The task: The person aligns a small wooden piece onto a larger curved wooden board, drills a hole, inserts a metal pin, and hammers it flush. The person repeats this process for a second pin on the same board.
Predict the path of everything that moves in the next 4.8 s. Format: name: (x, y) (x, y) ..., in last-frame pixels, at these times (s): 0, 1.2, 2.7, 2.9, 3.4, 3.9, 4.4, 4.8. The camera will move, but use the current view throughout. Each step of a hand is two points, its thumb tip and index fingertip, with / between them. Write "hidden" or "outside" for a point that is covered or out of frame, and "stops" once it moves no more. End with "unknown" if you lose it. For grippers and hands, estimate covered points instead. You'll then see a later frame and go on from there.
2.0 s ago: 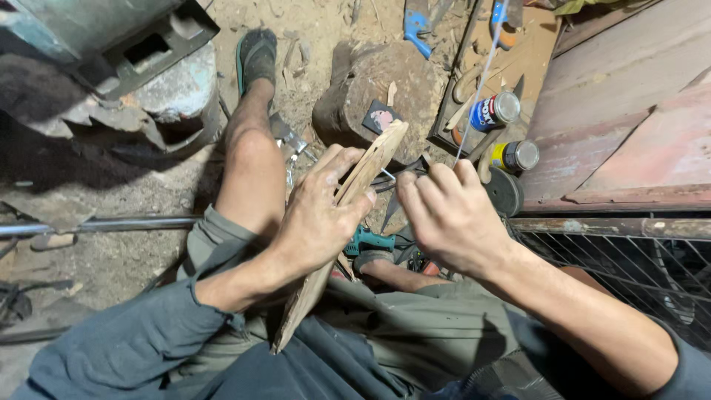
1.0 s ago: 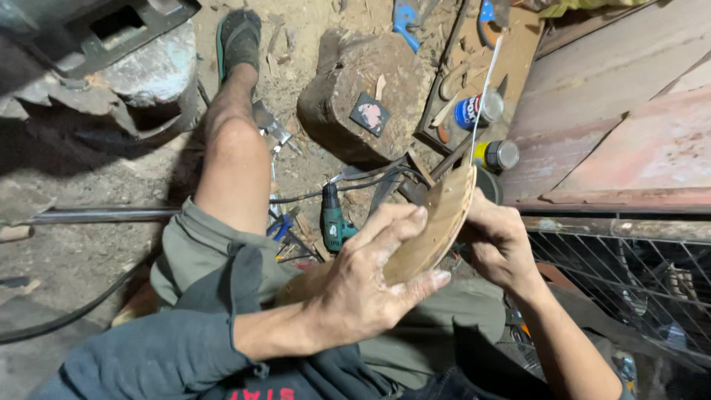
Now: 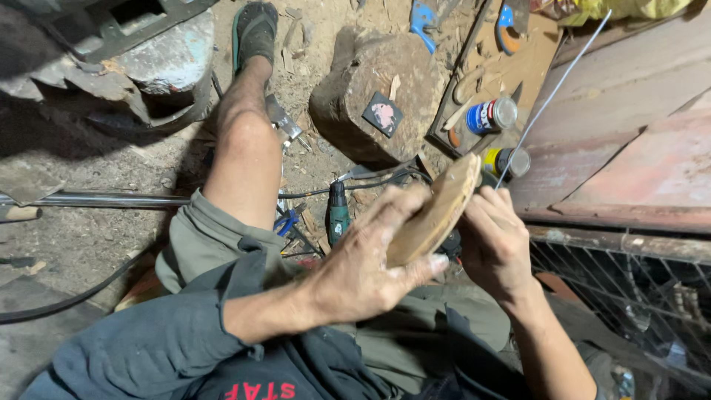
curved wooden board: (417, 231) (332, 133) (340, 152) (340, 155) (334, 148) (331, 160) (336, 176) (342, 97)
thin metal wire: (533, 118) (391, 56) (396, 86) (394, 87) hidden hidden hidden hidden
blue-handled cutting pliers: (289, 220) hidden (395, 84) (394, 90) (393, 128) (384, 135) (371, 144) (356, 154)
teal electric drill: (339, 218) (339, 218) (339, 218) (339, 218) (339, 218) (339, 218) (349, 215) (433, 183)
left hand: (439, 262)/(426, 189) (326, 37)/(344, 47) (347, 63)/(356, 73) (343, 63)/(357, 76) (331, 52)/(345, 64) (333, 81)/(349, 90) (355, 122)/(358, 118) (358, 62)/(360, 54)
right hand: (464, 213)/(450, 205) (323, 177)/(329, 175) (388, 129)/(398, 127) (390, 130)/(400, 133) (372, 153)/(371, 163) (350, 227)/(364, 203) (361, 248)/(359, 222) (411, 243)/(412, 211)

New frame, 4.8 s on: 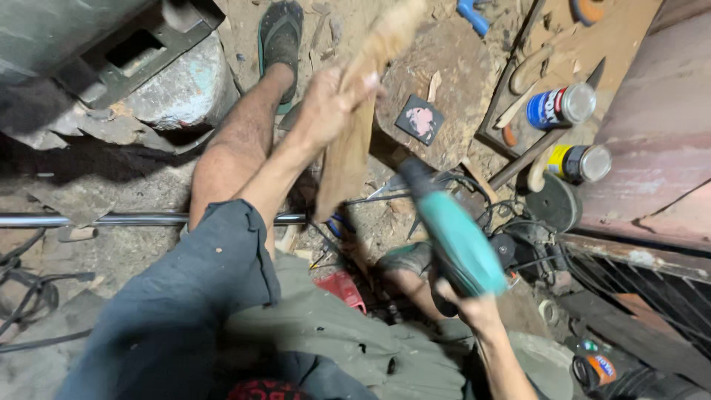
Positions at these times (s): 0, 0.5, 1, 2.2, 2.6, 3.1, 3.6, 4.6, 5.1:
curved wooden board: (355, 120) (353, 162) (355, 167) (358, 171) (373, 132) (382, 130) (381, 128) (333, 135) (331, 113)
teal electric drill: (455, 236) (470, 236) (469, 227) (461, 224) (454, 226) (452, 230) (437, 231) (440, 218) (451, 166)
left hand: (372, 80)/(377, 67) (389, 122)/(392, 108) (391, 128)/(389, 112) (391, 129)/(392, 111) (386, 136)/(384, 119) (378, 141)/(384, 123) (377, 138)/(386, 122) (345, 91)/(332, 99) (346, 66)/(341, 57)
right hand: (435, 283)/(440, 245) (420, 251)/(424, 236) (421, 255)/(428, 239) (419, 255)/(424, 240) (420, 256)/(428, 241) (417, 254)/(424, 241) (413, 255)/(419, 244) (436, 272)/(440, 231) (425, 206)/(454, 190)

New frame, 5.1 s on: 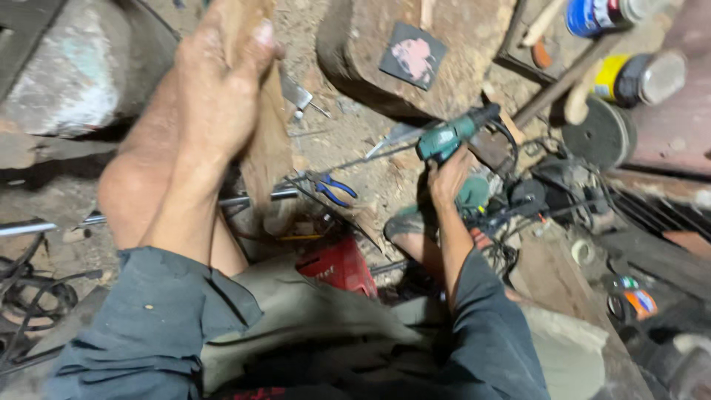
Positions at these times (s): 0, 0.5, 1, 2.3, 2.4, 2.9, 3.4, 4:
curved wooden board: (264, 100) (245, 95) (219, 80) (210, 76) (217, 69) (305, 133) (322, 184) (337, 107)
thin metal wire: (309, 133) (309, 133) (309, 133) hidden hidden (379, 239) (362, 119) (355, 113)
teal electric drill: (450, 138) (423, 130) stops
left hand: (269, 29)/(265, 11) (249, 34)/(244, 5) (222, 28)/outside (195, 2)/outside (211, 10)/outside (328, 67)/(330, 53) (366, 110)/(373, 85) (363, 106)/(360, 84)
right hand: (435, 164)/(469, 144) (339, 120)/(344, 107) (320, 118)/(331, 104) (337, 126)/(360, 117) (339, 127)/(348, 121) (405, 131)/(400, 132) (381, 120)/(383, 112) (384, 128)/(380, 113)

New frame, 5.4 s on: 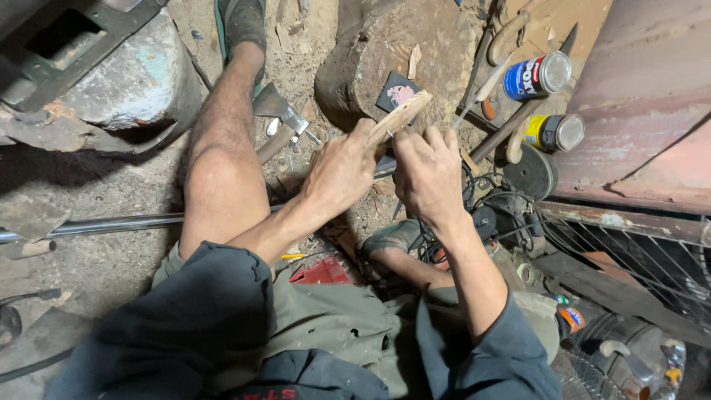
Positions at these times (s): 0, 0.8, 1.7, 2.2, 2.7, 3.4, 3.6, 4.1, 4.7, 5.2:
curved wooden board: (383, 128) (349, 197) (383, 126) (385, 133) (383, 133) (383, 130) (383, 132) (382, 163) stops
thin metal wire: (467, 109) (397, 136) (390, 137) (431, 116) (478, 93) (386, 145) (470, 91) hidden hidden (505, 115)
left hand: (369, 150)/(369, 129) (381, 150)/(380, 130) (367, 153)/(367, 130) (367, 159)/(367, 143) (371, 157)/(370, 136) (368, 159)/(366, 137) (362, 160)/(363, 139) (375, 173)/(376, 154) (372, 171)/(372, 154) (370, 175)/(372, 151)
right hand: (399, 150)/(401, 143) (401, 143)/(403, 142) (395, 143)/(396, 147) (388, 148)/(394, 142) (404, 171)/(404, 162) (397, 166)/(391, 159) (402, 169)/(393, 156) (405, 182)/(403, 179) (402, 182)/(402, 181) (402, 182)/(399, 172)

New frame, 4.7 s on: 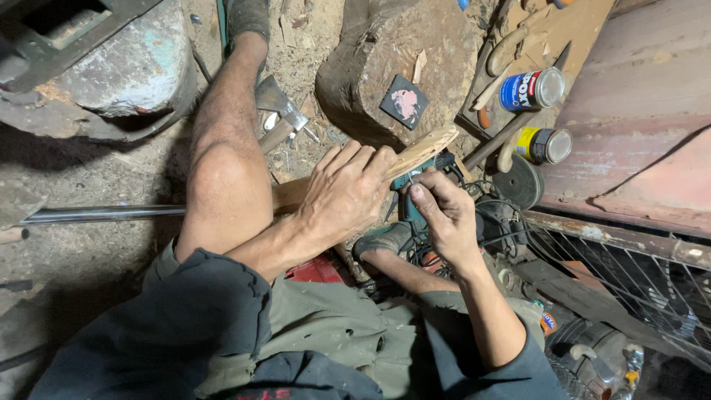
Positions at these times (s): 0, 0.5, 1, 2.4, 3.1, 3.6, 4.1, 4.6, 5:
curved wooden board: (394, 169) (394, 167) (396, 156) (394, 122) (402, 125) (384, 124) (318, 123) (344, 144) (356, 131)
thin metal wire: hidden (523, 133) (472, 140) (342, 42) (352, 52) (352, 56) (369, 129) hidden hidden
blue-handled cutting pliers: hidden hidden hidden (360, 198) (366, 162) (356, 161) (365, 192) (368, 153) (368, 153)
dark square plate with pink epoxy: (404, 102) (404, 102) (404, 102) (404, 102) (404, 102) (404, 102) (404, 102) (414, 91) (502, 78)
left hand: (383, 178)/(385, 160) (380, 181)/(385, 158) (405, 178)/(399, 144) (330, 96)/(341, 72) (343, 116)/(354, 87) (341, 110)/(344, 85) (324, 91)/(314, 67) (346, 106)/(335, 71) (356, 94)/(345, 63)
right hand: (411, 191)/(411, 189) (411, 190)/(411, 180) (418, 190)/(411, 163) (362, 234)/(359, 205) (381, 199)/(385, 170) (372, 194)/(384, 160) (359, 205)/(370, 204) (400, 123)/(432, 78) (481, 97)/(513, 89)

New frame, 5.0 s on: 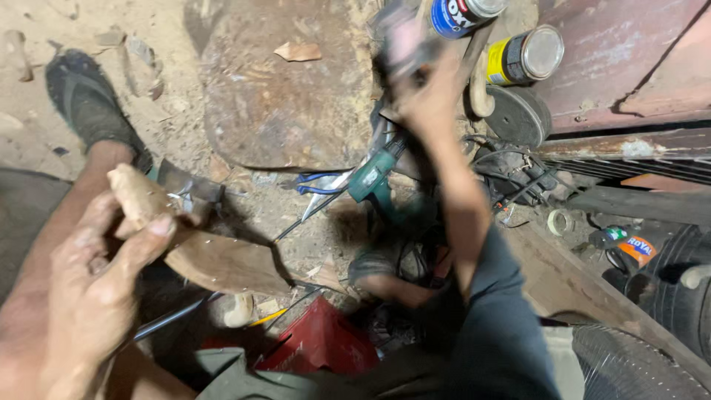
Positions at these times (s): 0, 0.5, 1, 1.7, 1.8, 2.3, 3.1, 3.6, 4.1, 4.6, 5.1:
curved wooden board: (200, 253) (197, 227) (212, 229) (178, 261) (168, 265) (155, 271) (196, 240) (275, 284) (271, 265) (338, 245) (248, 261)
dark square plate with pink epoxy: (402, 42) hidden hidden hidden (473, 13) (473, 13) hidden hidden hidden hidden hidden
long-handled sledgehammer: (472, 53) (472, 53) (470, 105) (422, 122) (427, 133) (355, 100) (283, 174) stops
left hand: (162, 226)/(148, 185) (161, 200)/(150, 157) (172, 200)/(159, 162) (135, 227)/(129, 188) (125, 232)/(120, 196) (115, 242)/(108, 197) (92, 212)/(125, 202) (264, 255)/(271, 235) (341, 256)/(335, 233) (364, 250)/(352, 224) (255, 184)/(253, 171)
right hand: (398, 72)/(434, 38) (500, 32)/(530, 29) (428, 116)/(433, 124) (426, 115)/(440, 100) (435, 99)/(451, 94) (379, 43)/(376, 49) (261, 295)/(244, 238) (307, 282)/(312, 221) (557, 253)/(532, 263) (493, 249)/(481, 257) (354, 333)/(353, 328)

